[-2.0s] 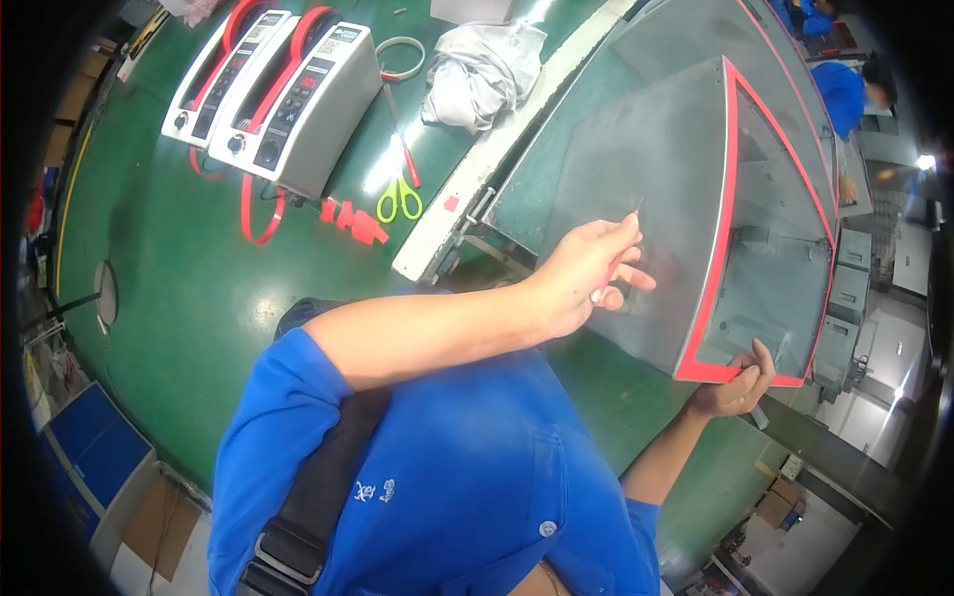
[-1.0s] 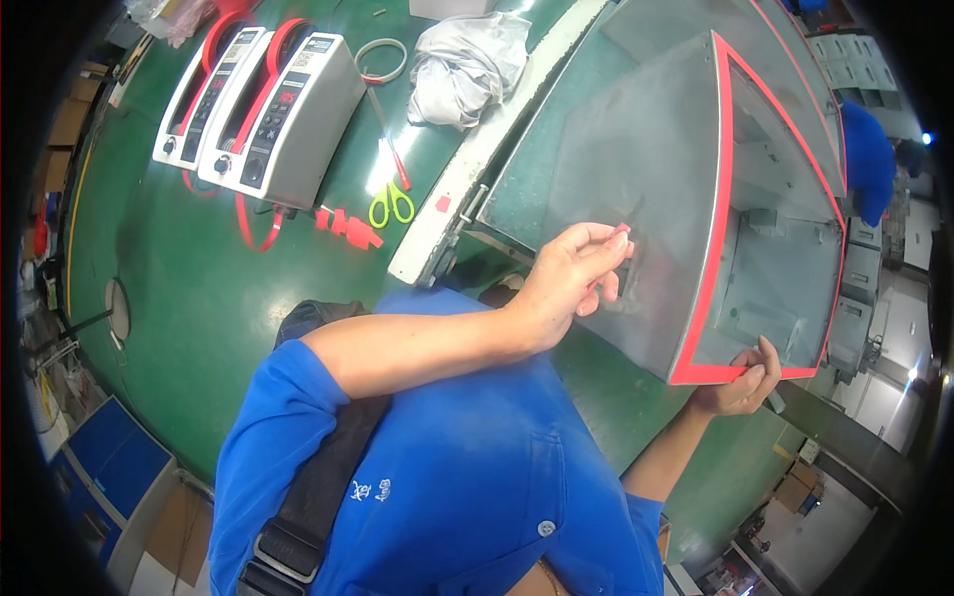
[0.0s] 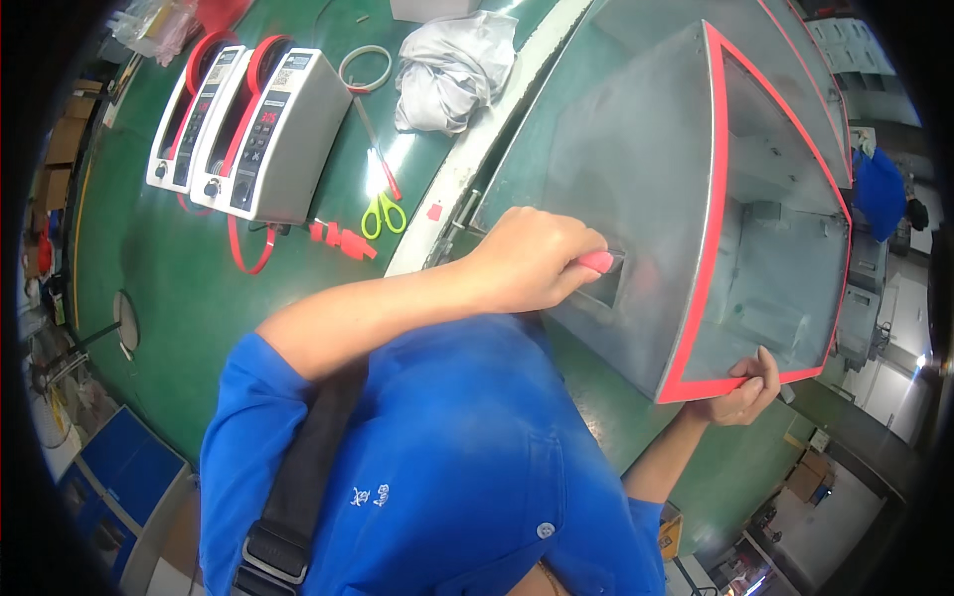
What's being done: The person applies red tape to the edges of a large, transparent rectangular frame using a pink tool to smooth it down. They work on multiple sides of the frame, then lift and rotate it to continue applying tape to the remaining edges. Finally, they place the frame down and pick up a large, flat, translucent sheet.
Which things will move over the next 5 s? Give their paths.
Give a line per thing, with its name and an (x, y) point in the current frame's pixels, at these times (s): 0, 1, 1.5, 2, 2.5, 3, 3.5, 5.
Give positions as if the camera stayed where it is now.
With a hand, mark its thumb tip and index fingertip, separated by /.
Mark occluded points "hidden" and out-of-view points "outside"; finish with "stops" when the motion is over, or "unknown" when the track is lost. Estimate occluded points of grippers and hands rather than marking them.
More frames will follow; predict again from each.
pink utility knife: (595, 262) (588, 252) (586, 263) (590, 268) (592, 260) (599, 238) (588, 258) (605, 258)
left hand: (592, 274)/(600, 256) (585, 271)/(594, 245) (586, 277)/(590, 261) (582, 282)/(595, 262) (600, 275)/(605, 254) (616, 251)/(603, 251) (608, 240)/(609, 249) (606, 273)/(608, 254)

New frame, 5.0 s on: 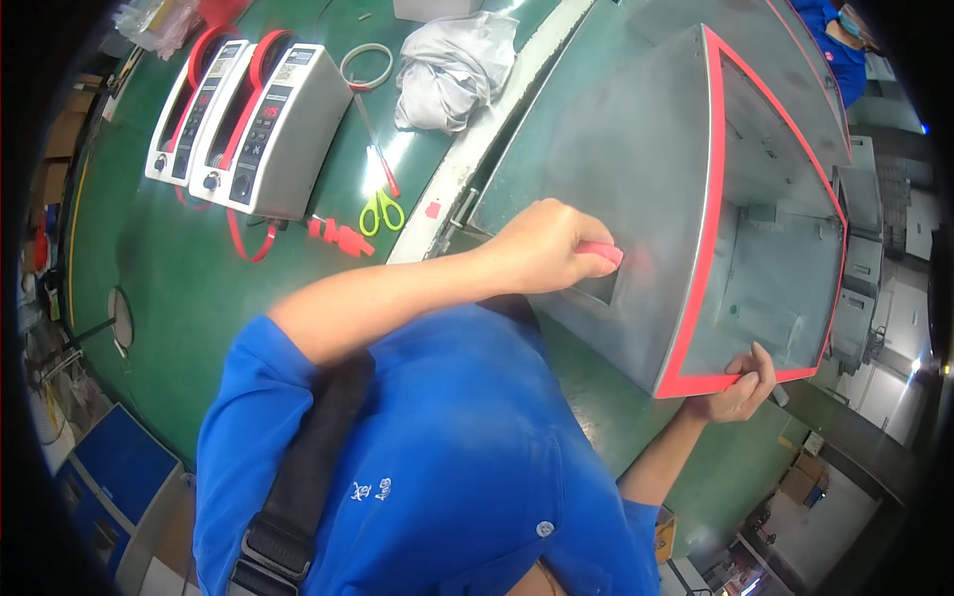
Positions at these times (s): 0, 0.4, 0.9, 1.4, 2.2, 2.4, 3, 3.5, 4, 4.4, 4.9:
pink utility knife: (601, 253) (585, 244) (581, 250) (586, 264) (534, 196) (585, 261) (578, 282) (576, 272) (429, 141) (437, 153) (437, 153)
flat metal file with red handle: (377, 150) (377, 150) (377, 150) (377, 150) (377, 150) (377, 150) (377, 150) (377, 150) (377, 150) (364, 124) (405, 186)
left hand: (601, 268)/(603, 249) (588, 256)/(587, 240) (586, 263)/(586, 247) (592, 274)/(593, 258) (559, 204)/(544, 205) (611, 218)/(614, 241) (593, 227)/(609, 244) (596, 227)/(610, 241) (440, 141)/(434, 146) (380, 144)/(368, 132) (431, 157)/(441, 147)

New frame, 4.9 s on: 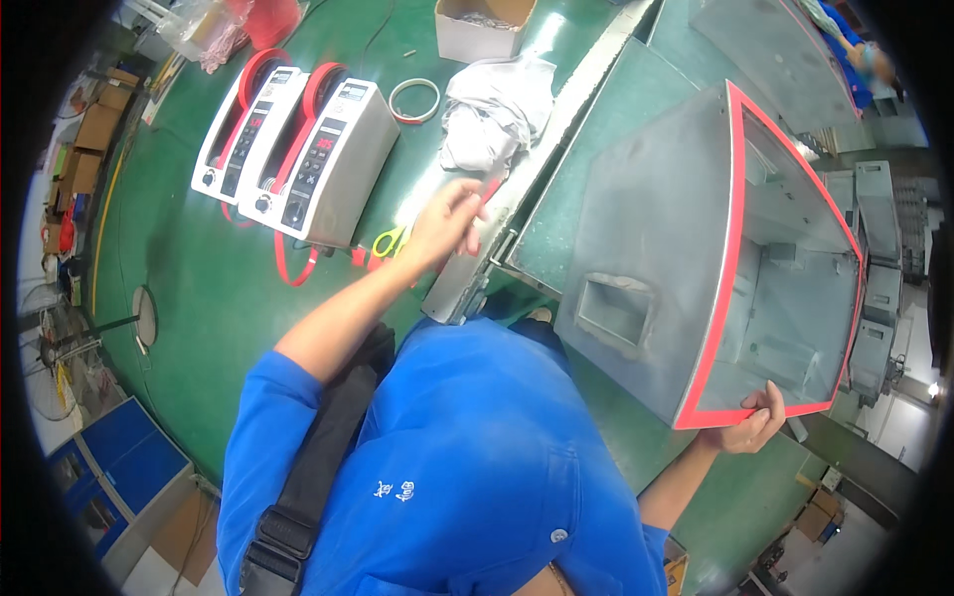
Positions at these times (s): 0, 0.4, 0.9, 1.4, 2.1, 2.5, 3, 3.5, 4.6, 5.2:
flat metal file with red handle: (453, 226) (569, 279) (600, 307) (616, 293) (598, 297) (617, 297) (619, 297) (590, 258) (624, 303) (629, 293)
left hand: (477, 200)/(486, 190) (546, 289)/(551, 279) (580, 313)/(577, 312) (594, 298)/(587, 296) (574, 306)/(569, 300) (589, 303)/(585, 297) (586, 301)/(584, 295) (569, 269)/(561, 273) (599, 299)/(585, 309) (601, 292)/(584, 296)

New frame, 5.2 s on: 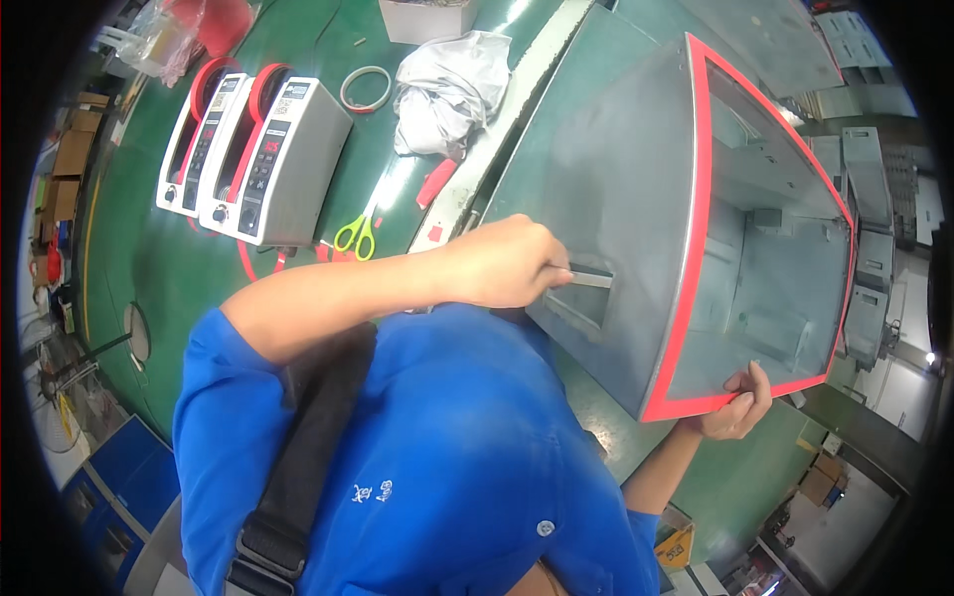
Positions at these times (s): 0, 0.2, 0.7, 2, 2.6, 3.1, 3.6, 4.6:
flat metal file with red handle: (578, 277) (580, 275) (580, 289) (581, 270) (549, 255) (551, 297) (568, 311) (554, 323)
left hand: (558, 274)/(541, 278) (556, 278)/(543, 280) (550, 294)/(540, 301) (561, 277)/(545, 286) (570, 272)/(565, 283) (569, 259)/(589, 269) (593, 289)/(610, 300) (591, 316)/(592, 328)

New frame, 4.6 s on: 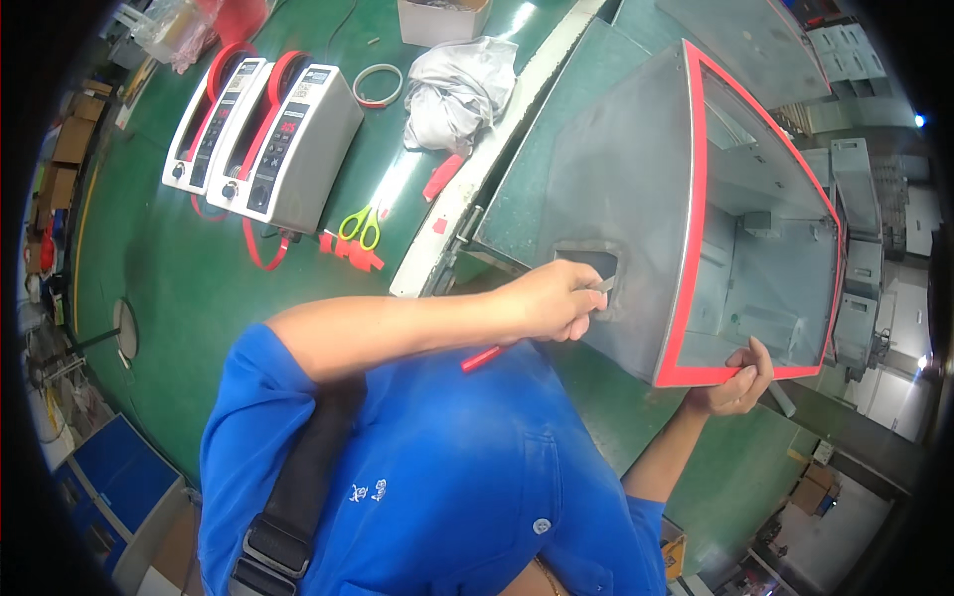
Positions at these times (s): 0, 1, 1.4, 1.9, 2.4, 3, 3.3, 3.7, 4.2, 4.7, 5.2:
grey metal box with red-taped rim: (690, 222) (685, 225) (686, 221) (686, 223) (729, 256) (769, 301) (785, 299) (799, 287) (783, 275) stops
pink utility knife: (443, 176) (443, 176) (443, 176) (446, 171) (522, 274) (710, 433) (751, 404) (757, 351) (744, 313) (754, 301) (762, 294)
flat metal file with red handle: (559, 311) (441, 205) (383, 148) (379, 164) hidden hidden hidden hidden hidden hidden hidden
left hand: (598, 298)/(598, 313) (469, 172)/(482, 182) (405, 145)/(393, 122) (435, 186)/(433, 168) (501, 282)/(479, 237) (665, 409)/(712, 397) (724, 408)/(759, 392) (808, 371)/(821, 336) (816, 346)/(816, 314) stops
right hand: (748, 369)/(756, 339) (746, 371)/(754, 343) (751, 368)/(756, 339) (747, 371)/(755, 340) (705, 386)/(740, 368) (666, 429)/(681, 401) (728, 396)/(729, 390) (739, 349)/(736, 344) (728, 314)/(722, 312) (736, 307)/(732, 297) (743, 302)/(743, 291)

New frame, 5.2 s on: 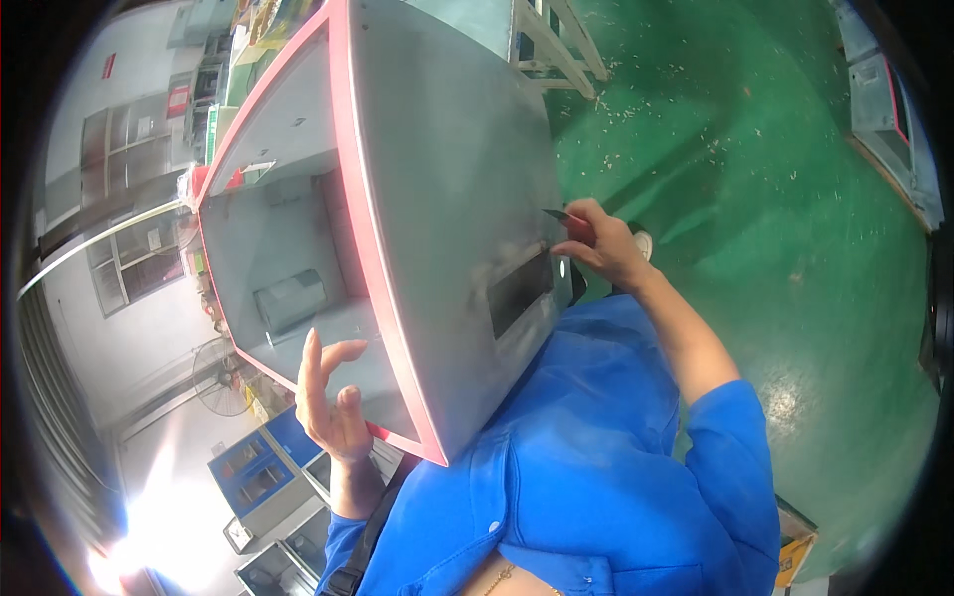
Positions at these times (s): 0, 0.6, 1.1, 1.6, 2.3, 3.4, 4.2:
pink utility knife: (574, 225) (553, 249) (549, 249) (556, 246) (558, 244) (553, 248) (549, 324)
right hand: (554, 246)/(567, 222) (556, 253)/(565, 243) (555, 250)/(562, 236) (559, 251)/(571, 236) (557, 247)/(566, 232) (540, 263)/(545, 237) (572, 333)/(568, 317)

